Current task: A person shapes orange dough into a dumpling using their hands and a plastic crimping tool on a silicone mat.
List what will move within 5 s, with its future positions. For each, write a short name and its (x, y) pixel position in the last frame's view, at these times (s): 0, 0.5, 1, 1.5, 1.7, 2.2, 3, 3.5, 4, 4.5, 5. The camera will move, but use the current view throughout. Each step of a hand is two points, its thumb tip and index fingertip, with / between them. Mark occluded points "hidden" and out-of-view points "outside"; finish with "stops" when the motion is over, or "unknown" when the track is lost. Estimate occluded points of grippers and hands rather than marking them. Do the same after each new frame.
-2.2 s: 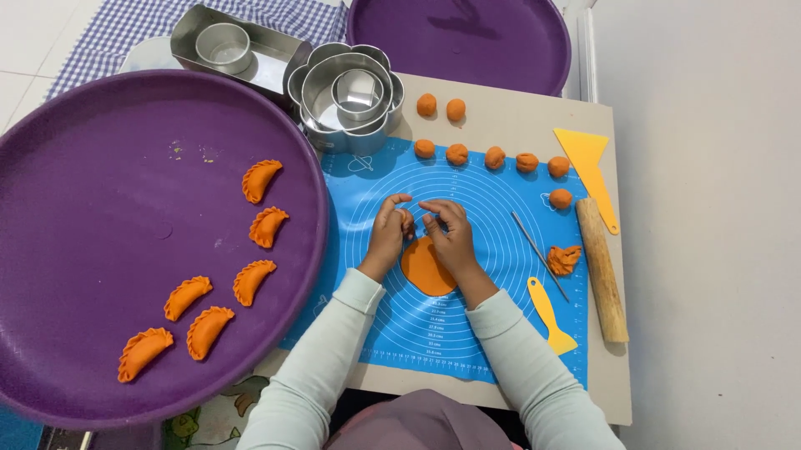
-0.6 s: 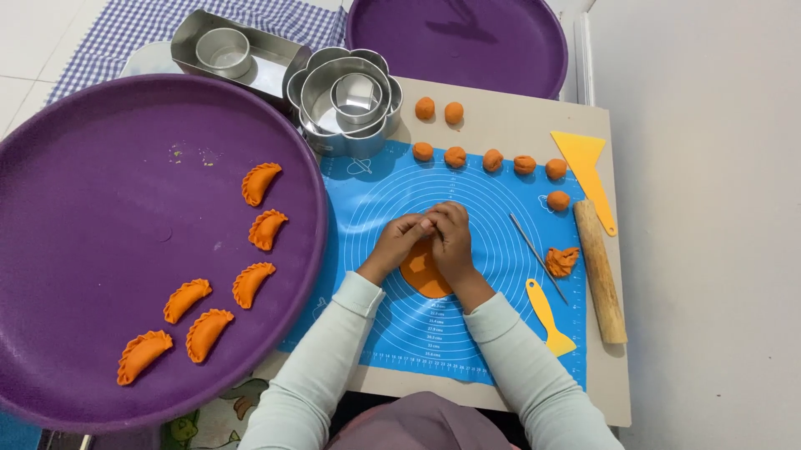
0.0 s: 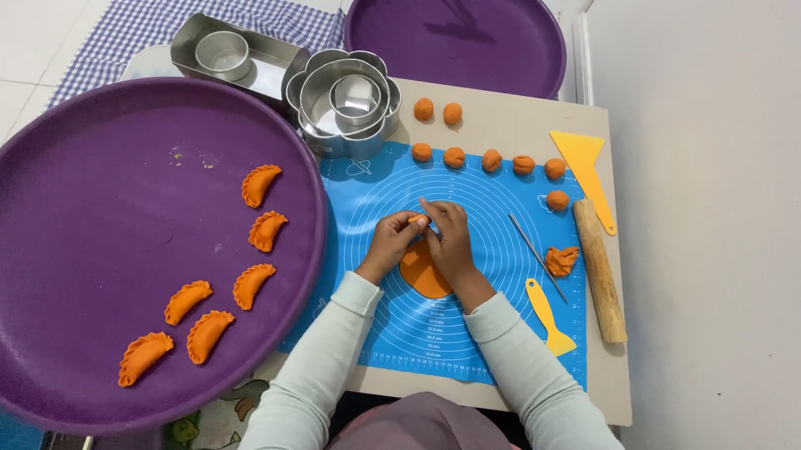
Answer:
left hand: (427, 220)/(432, 219) (432, 224)/(436, 224) (433, 227)/(438, 224) (421, 220)/(425, 235) (429, 220)/(426, 239) (435, 228)/(437, 222) (439, 235)/(438, 228) (439, 236)/(435, 236) (429, 223)/(427, 230) stops
right hand: (421, 222)/(419, 201) (422, 222)/(423, 221) (422, 225)/(417, 217) (411, 232)/(413, 210) (414, 230)/(414, 216) (418, 223)/(416, 220) (421, 229)/(417, 218) (421, 232)/(414, 221) (417, 227)/(418, 217) stops

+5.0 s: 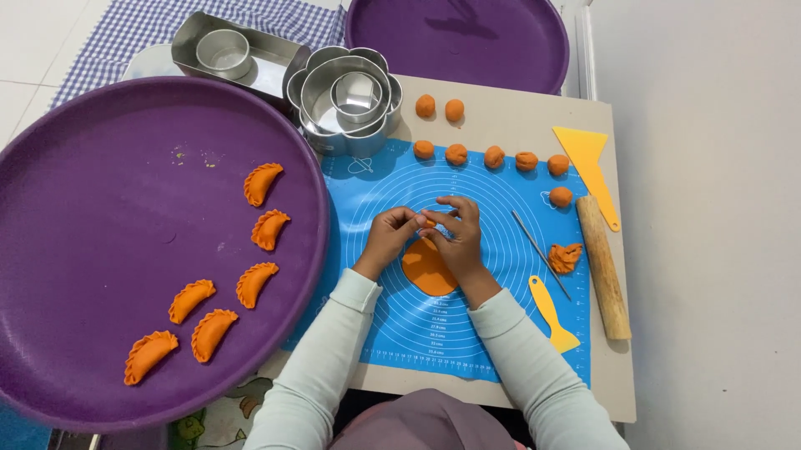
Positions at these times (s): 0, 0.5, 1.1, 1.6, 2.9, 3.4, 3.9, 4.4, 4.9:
small orange dough filling piece: (428, 224) (429, 223) (428, 221) (425, 219) (426, 216) (428, 213) (429, 212) (443, 235) (434, 261)
left hand: (427, 216)/(425, 223) (428, 218)/(429, 217) (424, 212)/(424, 219) (425, 214)/(424, 220) (423, 213)/(424, 207) (423, 213)/(423, 204) (415, 208)/(424, 202) (397, 241)/(401, 222) (406, 265)/(415, 257)
right hand: (417, 230)/(423, 211) (420, 229)/(425, 212) (423, 224)/(423, 213) (418, 229)/(421, 208) (426, 219)/(429, 209) (427, 218)/(430, 205) (427, 217)/(429, 206) (442, 241)/(445, 230) (436, 266)/(437, 256)

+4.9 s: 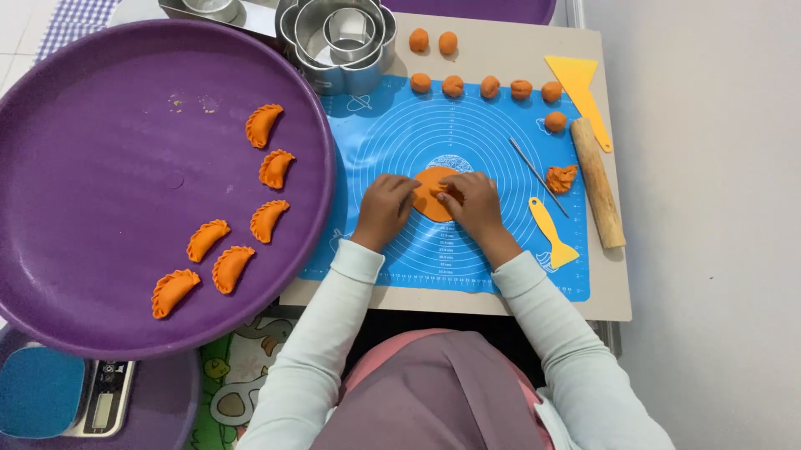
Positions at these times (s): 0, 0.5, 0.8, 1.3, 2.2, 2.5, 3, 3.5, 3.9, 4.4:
flat orange dough wrapper: (437, 194) (437, 194) (437, 194) (443, 190) (456, 192) (461, 184) stops
left hand: (411, 193)/(420, 184) (410, 189)/(408, 174) (414, 189)/(410, 185) (418, 185)/(415, 178) (454, 178)/(455, 179) (463, 185)/(460, 188) (460, 188)/(465, 182) (452, 185)/(437, 185) (460, 187)/(448, 187) (472, 190)/(465, 176)
right hand: (440, 193)/(441, 183) (440, 192)/(442, 185) (444, 188)/(447, 184) (444, 188)/(447, 190) (462, 199)/(456, 194) (477, 186)/(466, 176) (469, 183)/(466, 172) (468, 184)/(469, 179) (462, 182)/(466, 177) (469, 181)/(470, 172)

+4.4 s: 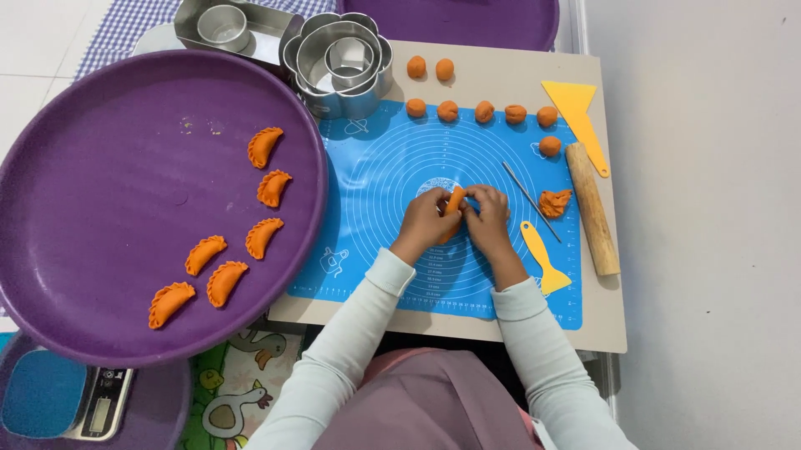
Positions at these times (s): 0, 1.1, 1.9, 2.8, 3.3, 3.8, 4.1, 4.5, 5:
flat orange dough wrapper: (452, 212) (448, 213) (439, 224) (444, 237) (446, 237) (437, 226) (433, 223) (428, 219) (427, 216)
left hand: (459, 214)/(454, 200) (459, 219)/(449, 195) (449, 222)/(454, 213) (437, 222)/(445, 218) (443, 227)/(449, 221) (420, 215)/(428, 214) (427, 212)/(427, 212) (419, 211)/(414, 207) (417, 206)/(413, 206)
right hand: (461, 204)/(462, 195) (461, 203)/(461, 195) (450, 213)/(447, 212) (438, 216)/(439, 221) (447, 214)/(446, 223) (445, 220)/(445, 221) (445, 217)/(443, 219) (438, 211)/(439, 217) (436, 213)/(440, 208)

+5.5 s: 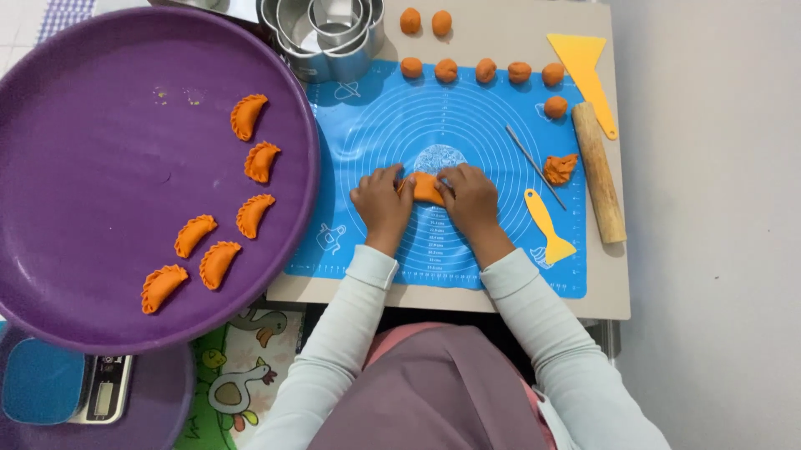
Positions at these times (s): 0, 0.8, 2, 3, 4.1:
left hand: (412, 179)/(399, 168) (411, 183)/(408, 180) (410, 186)/(405, 187) (422, 212)/(394, 180) (422, 245)/(381, 198)
right hand: (436, 183)/(439, 176) (436, 183)/(434, 180) (438, 183)/(435, 182) (434, 203)/(436, 181) (463, 245)/(473, 205)

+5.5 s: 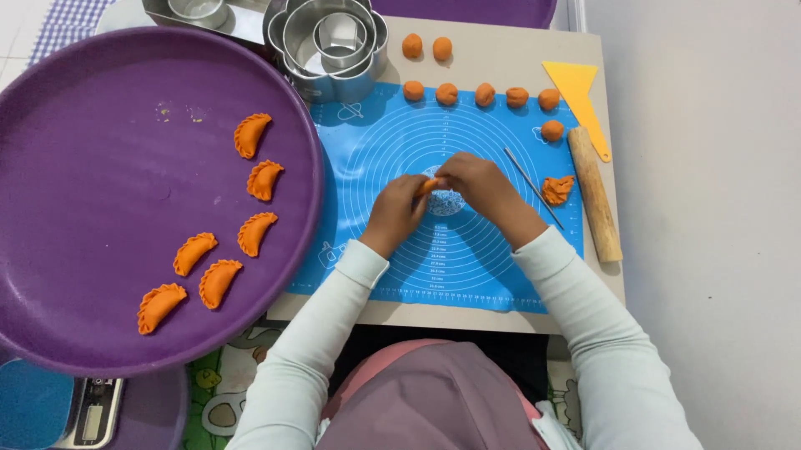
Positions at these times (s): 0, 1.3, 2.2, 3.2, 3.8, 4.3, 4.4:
flat orange dough wrapper: (432, 185) (440, 211) (430, 211) stops
small yellow plastic scraper: hidden (539, 235) (549, 240) (490, 196) (486, 201) (475, 202) (474, 203)
left hand: (430, 196)/(431, 181) (443, 237)/(436, 196) (423, 241)/(403, 205) (415, 239)/(403, 222) (409, 235)/(398, 213) (411, 237)/(404, 220) (411, 237)/(404, 220)
right hand: (437, 179)/(438, 178) (529, 249)/(537, 237) (554, 254)/(556, 233) (488, 190)/(486, 186) (474, 199)/(481, 191) (461, 203)/(467, 196) (460, 203)/(466, 195)

